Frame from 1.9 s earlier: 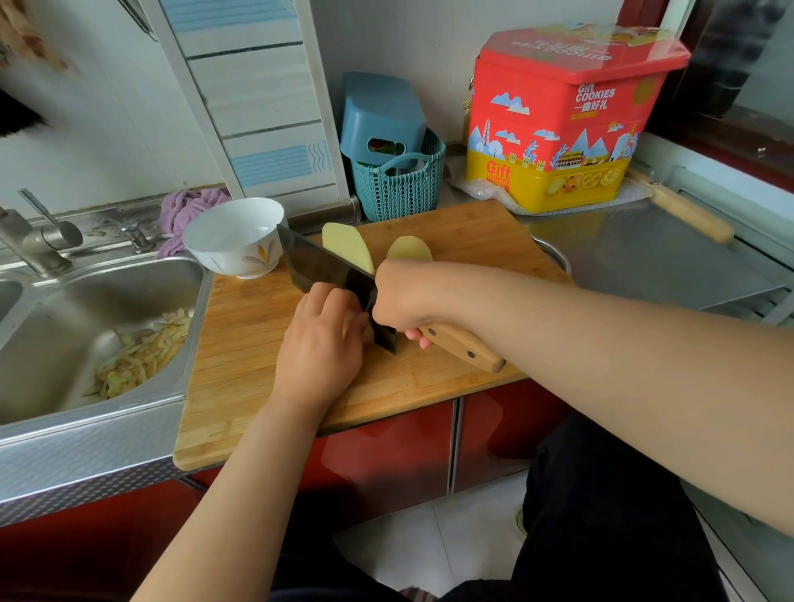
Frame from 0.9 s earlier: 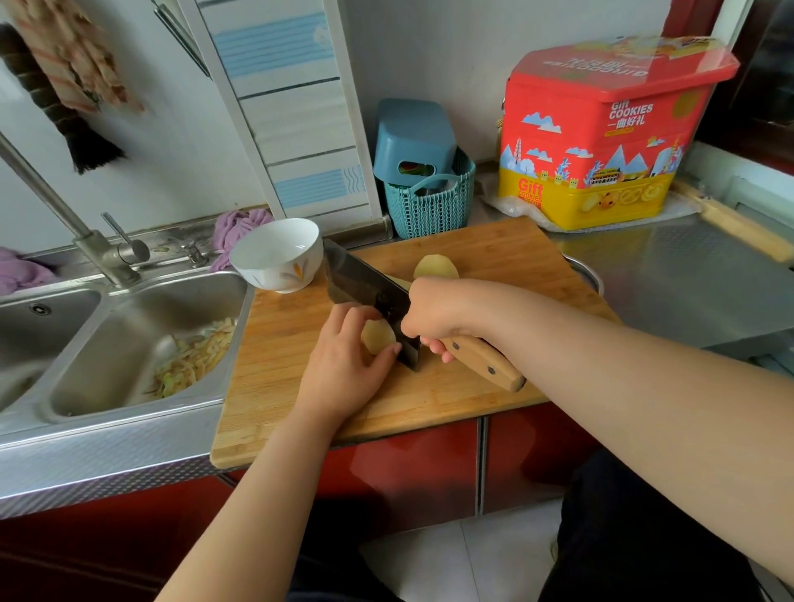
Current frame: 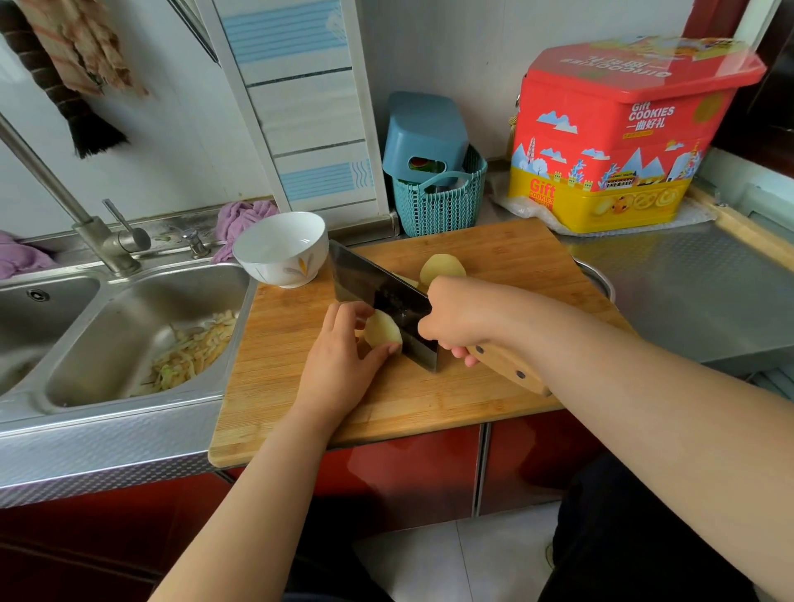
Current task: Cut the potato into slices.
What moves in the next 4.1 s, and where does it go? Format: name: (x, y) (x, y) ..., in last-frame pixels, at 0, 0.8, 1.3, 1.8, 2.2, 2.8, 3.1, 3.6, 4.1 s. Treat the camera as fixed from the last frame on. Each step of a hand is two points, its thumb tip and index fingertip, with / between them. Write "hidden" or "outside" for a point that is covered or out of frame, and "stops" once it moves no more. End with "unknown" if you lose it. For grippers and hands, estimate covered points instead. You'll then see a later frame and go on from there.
cleaver with wooden handle: (407, 313) (424, 296) (435, 271) (461, 310) (462, 321) (478, 264) (457, 260) (443, 270) (415, 313)
peeled potato piece cut into stacked slices: (382, 330) (404, 330) (430, 332) (430, 332) (430, 332) (410, 330) (401, 338) (382, 342) (397, 350)
left hand: (395, 343)/(371, 309) (417, 341)/(392, 306) (377, 276)/(360, 251) (454, 296)/(442, 291) (468, 257)/(443, 281) (416, 331)/(420, 305) (407, 326)/(408, 316) (386, 319)/(386, 306) (385, 321)/(385, 311)
right hand: (435, 323)/(443, 338) (452, 306)/(470, 323) (448, 296)/(466, 278) (459, 330)/(482, 298) (462, 346)/(477, 311) (484, 279)/(488, 294) (479, 276)/(492, 273) (468, 285)/(480, 278) (430, 321)/(432, 311)

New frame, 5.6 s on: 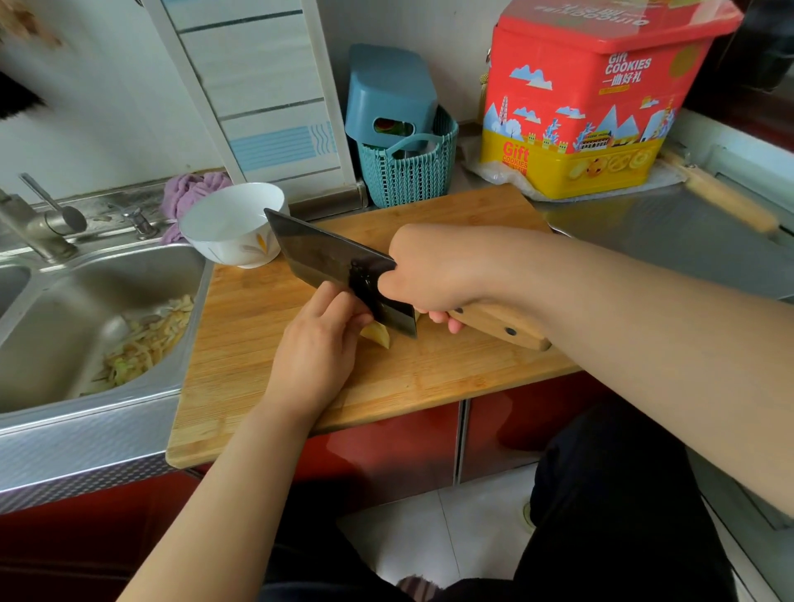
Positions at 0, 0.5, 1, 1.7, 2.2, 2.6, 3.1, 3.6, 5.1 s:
cleaver with wooden handle: (370, 279) (367, 292) (394, 288) (400, 311) (394, 282) (378, 291) (371, 279) (369, 283) (412, 304)
left hand: (362, 310)/(354, 315) (360, 311)/(356, 315) (315, 247)/(315, 234) (425, 225)/(413, 241) (363, 308)/(358, 302) (365, 317)/(359, 311) (366, 315)/(359, 311) (363, 319)/(359, 315) (423, 260)/(416, 265)
right hand: (390, 270)/(415, 298) (387, 298)/(411, 317) (397, 303)/(411, 282) (399, 337)/(414, 291) (414, 301)/(422, 282) (408, 310)/(406, 293) (408, 297)/(416, 308) (404, 299)/(411, 311) (400, 319)/(409, 278)

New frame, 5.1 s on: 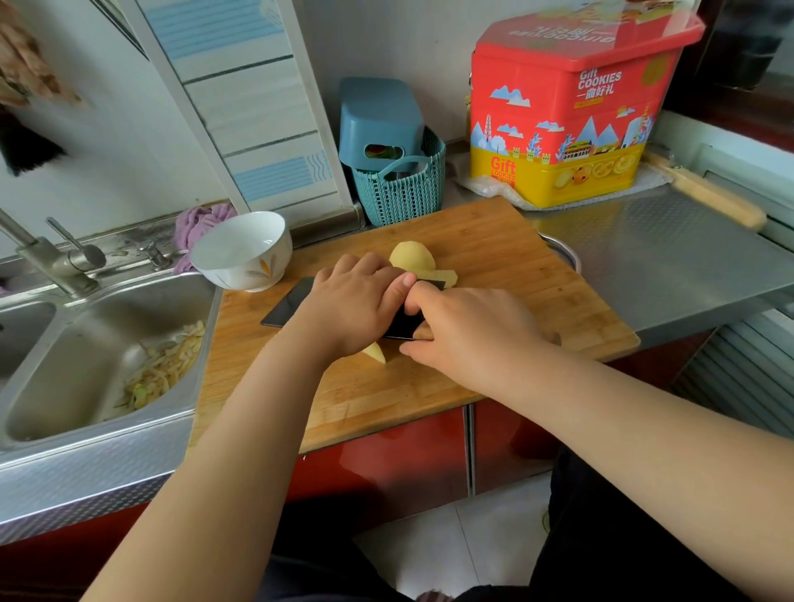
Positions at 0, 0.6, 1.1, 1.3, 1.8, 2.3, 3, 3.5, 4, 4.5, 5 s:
cleaver with wooden handle: (403, 317) (372, 284) (359, 292) (357, 293) (348, 296) (344, 298) (366, 288) (399, 268) (448, 258) (478, 260) (486, 261)
peeled potato piece cut into stacked slices: (373, 353) (366, 346) (367, 347) (366, 348) (366, 349) (367, 348) (372, 343) (378, 335) (379, 338) (374, 332) (375, 302)
left hand: (412, 275)/(409, 279) (354, 326)/(351, 319) (353, 333)/(351, 329) (352, 333)/(352, 328) (349, 333)/(351, 328) (351, 331)/(351, 326) (349, 331)/(353, 329) (378, 332)/(382, 304) (384, 340)/(386, 318) (384, 353)/(391, 314) (381, 309)/(384, 295)
right hand: (392, 331)/(400, 292) (392, 306)/(402, 289) (392, 303)/(400, 307) (388, 304)/(403, 313) (377, 302)/(396, 316) (377, 309)/(392, 317) (395, 299)/(403, 307) (424, 283)/(428, 283) (462, 277)/(476, 275) (490, 278)/(495, 255) (497, 278)/(502, 269)

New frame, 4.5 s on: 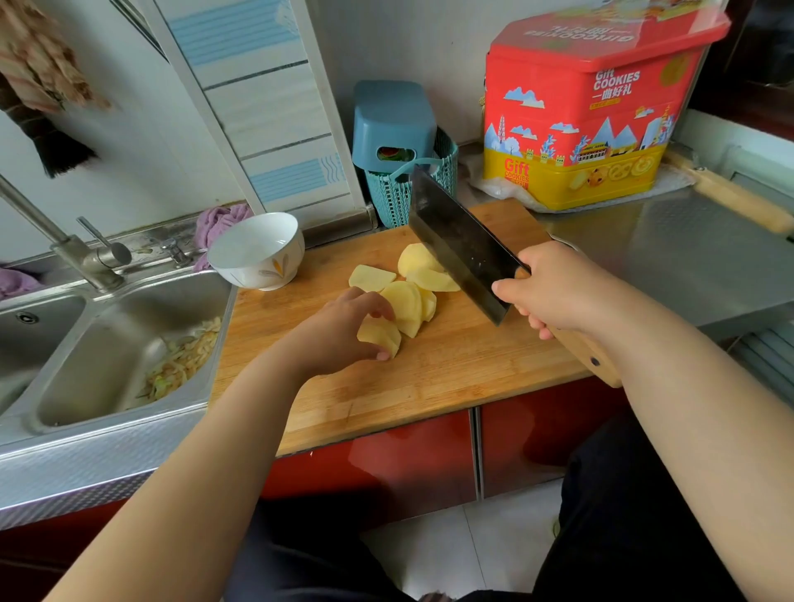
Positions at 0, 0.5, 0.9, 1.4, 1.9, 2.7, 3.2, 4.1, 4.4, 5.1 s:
cleaver with wooden handle: (484, 263) (493, 264) (502, 260) (501, 261) (502, 259) (502, 259) (500, 258) (498, 259) (497, 260) (488, 263)
peeled potato piece cut into stacked slices: (380, 333) (381, 303) (388, 289) (391, 293) (391, 300) (395, 300) (396, 304) (360, 269) (356, 302) (308, 339)
small potato slice: hidden hidden hidden hidden (362, 302) (362, 323) (362, 337) stops
left hand: (389, 354)/(397, 315) (387, 310)/(390, 296) (396, 298)/(391, 282) (397, 289)/(395, 279) (357, 305)/(374, 292) (390, 289)/(408, 274) (406, 326)/(418, 276) (377, 279)/(365, 251) (362, 323)/(368, 283) (308, 315)/(313, 315)
right hand: (495, 282)/(501, 259) (503, 282)/(509, 272) (512, 277)/(528, 250) (510, 279)/(520, 268) (510, 279)/(523, 264) (507, 279)/(521, 259) (507, 276)/(528, 250) (506, 279)/(521, 260) (503, 280)/(519, 262) (496, 283)/(509, 279)

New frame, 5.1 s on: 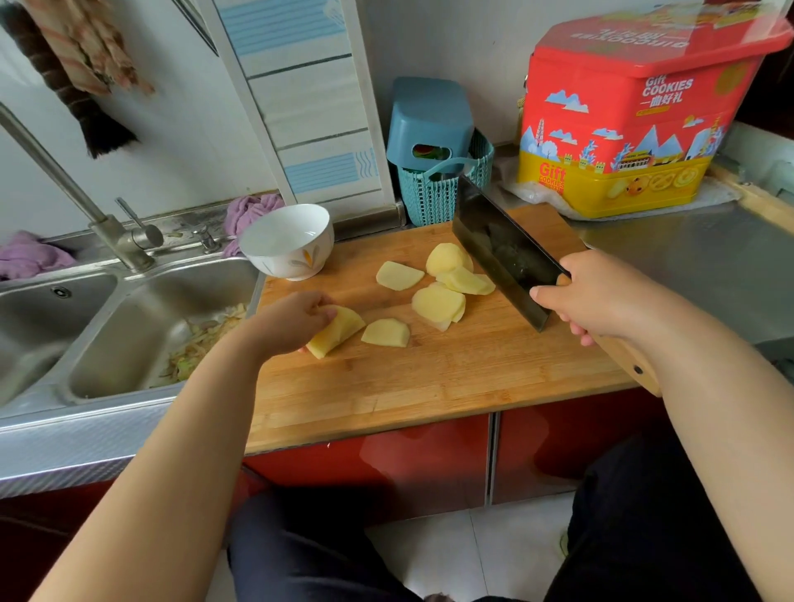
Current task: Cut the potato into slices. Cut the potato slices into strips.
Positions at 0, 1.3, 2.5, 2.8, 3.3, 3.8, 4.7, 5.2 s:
cleaver with wooden handle: (524, 267) (523, 267) (532, 265) (521, 235) (426, 292) (457, 272) (433, 293) (430, 295)
peeled potato piece cut into stacked slices: (335, 331) (330, 338) (330, 336) (330, 335) (331, 337) (378, 331) (409, 327) (407, 329)
small potato slice: (386, 333) (386, 333) (395, 325) (330, 314) hidden hidden hidden hidden
left hand: (336, 307)/(340, 308) (319, 291)/(327, 283) (407, 336)/(409, 317) (341, 300)/(332, 297) (340, 323)/(321, 302) (398, 355)/(352, 294) (425, 340)/(376, 291) (427, 348)/(384, 308)
right hand: (531, 288)/(543, 285) (532, 292)/(543, 294) (538, 287)/(552, 274) (535, 269)/(539, 274) (438, 298)/(440, 299) (474, 276)/(478, 281) (451, 303)/(461, 313) (451, 309)/(459, 311)

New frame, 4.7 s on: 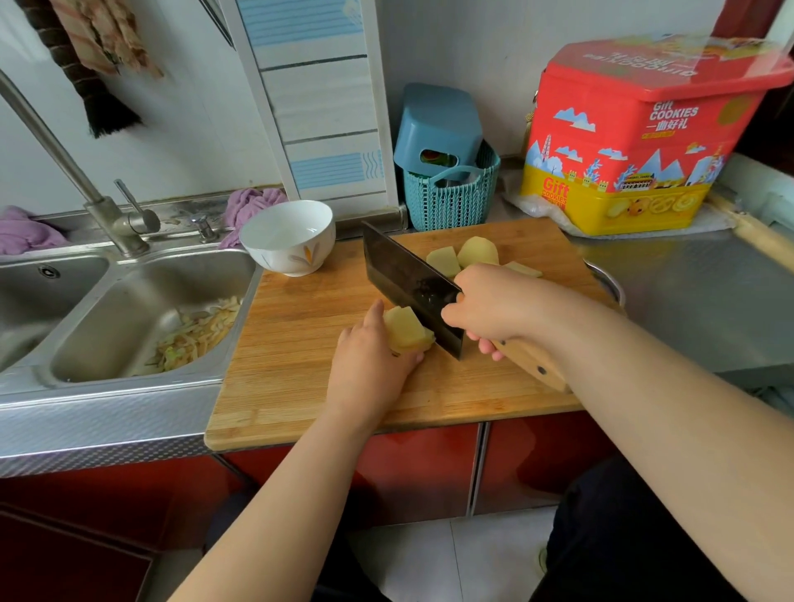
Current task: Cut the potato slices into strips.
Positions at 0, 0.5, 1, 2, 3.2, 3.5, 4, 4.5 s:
cleaver with wooden handle: (434, 298) (431, 300) (426, 303) (418, 295) (413, 276) (411, 282) (408, 298) (420, 292)
left hand: (422, 344)/(376, 292) (423, 352)/(382, 310) (409, 340)/(376, 302) (418, 356)/(392, 318) (402, 316)/(401, 317) (400, 316)/(399, 320) (398, 317)/(397, 319) (394, 319)/(397, 321)
right hand: (451, 309)/(460, 320) (451, 315)/(459, 317) (444, 318)/(451, 311) (445, 305)/(450, 314) (437, 281)/(457, 297) (436, 291)/(454, 306) (433, 306)/(450, 315) (449, 302)/(464, 318)

